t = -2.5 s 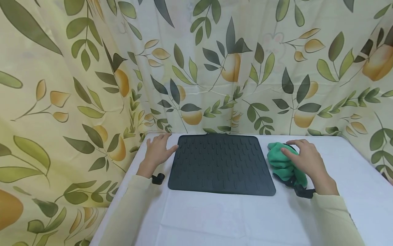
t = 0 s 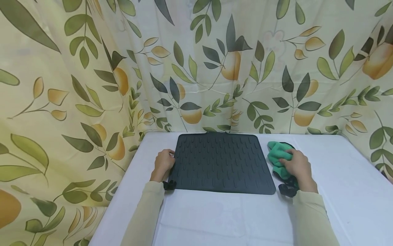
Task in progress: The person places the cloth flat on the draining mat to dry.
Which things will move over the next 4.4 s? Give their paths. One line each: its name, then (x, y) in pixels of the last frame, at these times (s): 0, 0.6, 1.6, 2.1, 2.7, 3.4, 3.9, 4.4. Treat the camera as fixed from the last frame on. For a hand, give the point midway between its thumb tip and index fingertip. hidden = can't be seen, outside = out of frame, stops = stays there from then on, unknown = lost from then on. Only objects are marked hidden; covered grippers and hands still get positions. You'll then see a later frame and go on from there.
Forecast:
green cloth with black trim: (280, 159) (281, 158) (282, 150) (276, 145) (261, 144) (242, 146) (229, 149) (219, 149)
right hand: (290, 156) (293, 154) (295, 142) (291, 137) (276, 137) (255, 140) (242, 144) (232, 144)

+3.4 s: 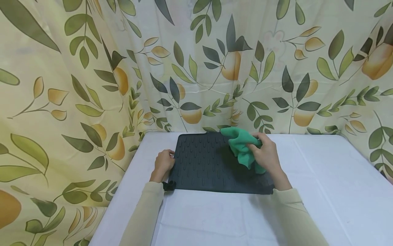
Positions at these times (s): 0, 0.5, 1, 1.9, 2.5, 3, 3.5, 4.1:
green cloth with black trim: (242, 146) (229, 149) (219, 149) stops
left hand: (181, 156) (181, 155) (181, 156) (181, 156) (182, 154) (197, 154) (214, 160) (215, 157)
right hand: (256, 140) (242, 144) (232, 144) (225, 147) (230, 146) (244, 158) (245, 163) (244, 164)

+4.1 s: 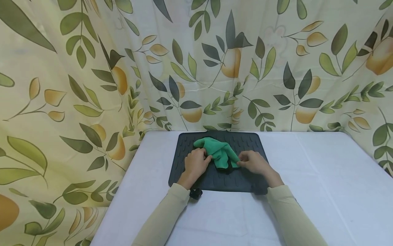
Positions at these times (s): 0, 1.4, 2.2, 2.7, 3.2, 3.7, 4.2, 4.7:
green cloth with black trim: (219, 151) (221, 150) (221, 149) (224, 148) (221, 156) (220, 157) (220, 160) (220, 162)
left hand: (216, 156) (223, 165) (217, 167) (196, 157) (195, 167) (198, 166) (194, 169) (197, 169)
right hand: (245, 163) (260, 158) (263, 156) (268, 154) (266, 167) (260, 161) (262, 166) (261, 166)

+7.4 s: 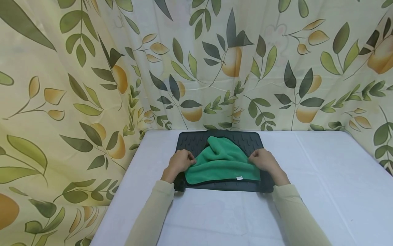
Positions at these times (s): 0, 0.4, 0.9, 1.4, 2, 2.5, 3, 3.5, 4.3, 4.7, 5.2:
left hand: (202, 160) (198, 159) (199, 157) (204, 160) (199, 158) (200, 157) (200, 161) (196, 154) (197, 155) (194, 154) (197, 152)
right hand: (257, 160) (261, 158) (262, 160) (258, 160) (262, 158) (263, 160) (258, 159) (263, 156) stops

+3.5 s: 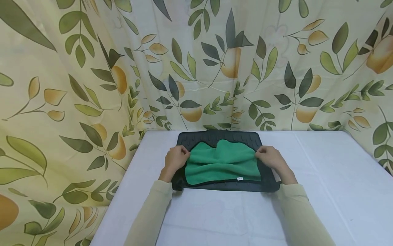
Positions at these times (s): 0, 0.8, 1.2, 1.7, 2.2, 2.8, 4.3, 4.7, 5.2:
green cloth with black trim: (222, 162) (222, 163) (222, 163) (223, 163) (222, 162) (223, 156) (223, 155) stops
left hand: (196, 154) (196, 155) (193, 154) (197, 152) (195, 148) (195, 139) (199, 166) (202, 177) (199, 168)
right hand: (262, 155) (263, 156) (264, 157) (262, 158) (264, 154) (263, 143) (266, 161) (259, 178) (260, 178)

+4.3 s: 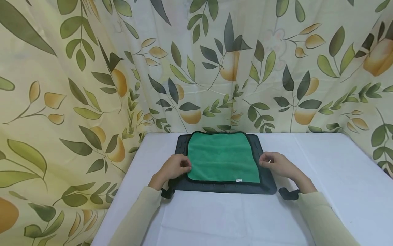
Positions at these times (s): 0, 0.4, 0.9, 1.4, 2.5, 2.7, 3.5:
left hand: (198, 168) (202, 179) (199, 170) (197, 165) (196, 169) (195, 172) (199, 168)
right hand: (265, 163) (259, 180) (259, 180) (262, 170) (261, 175) (262, 177) (259, 169)

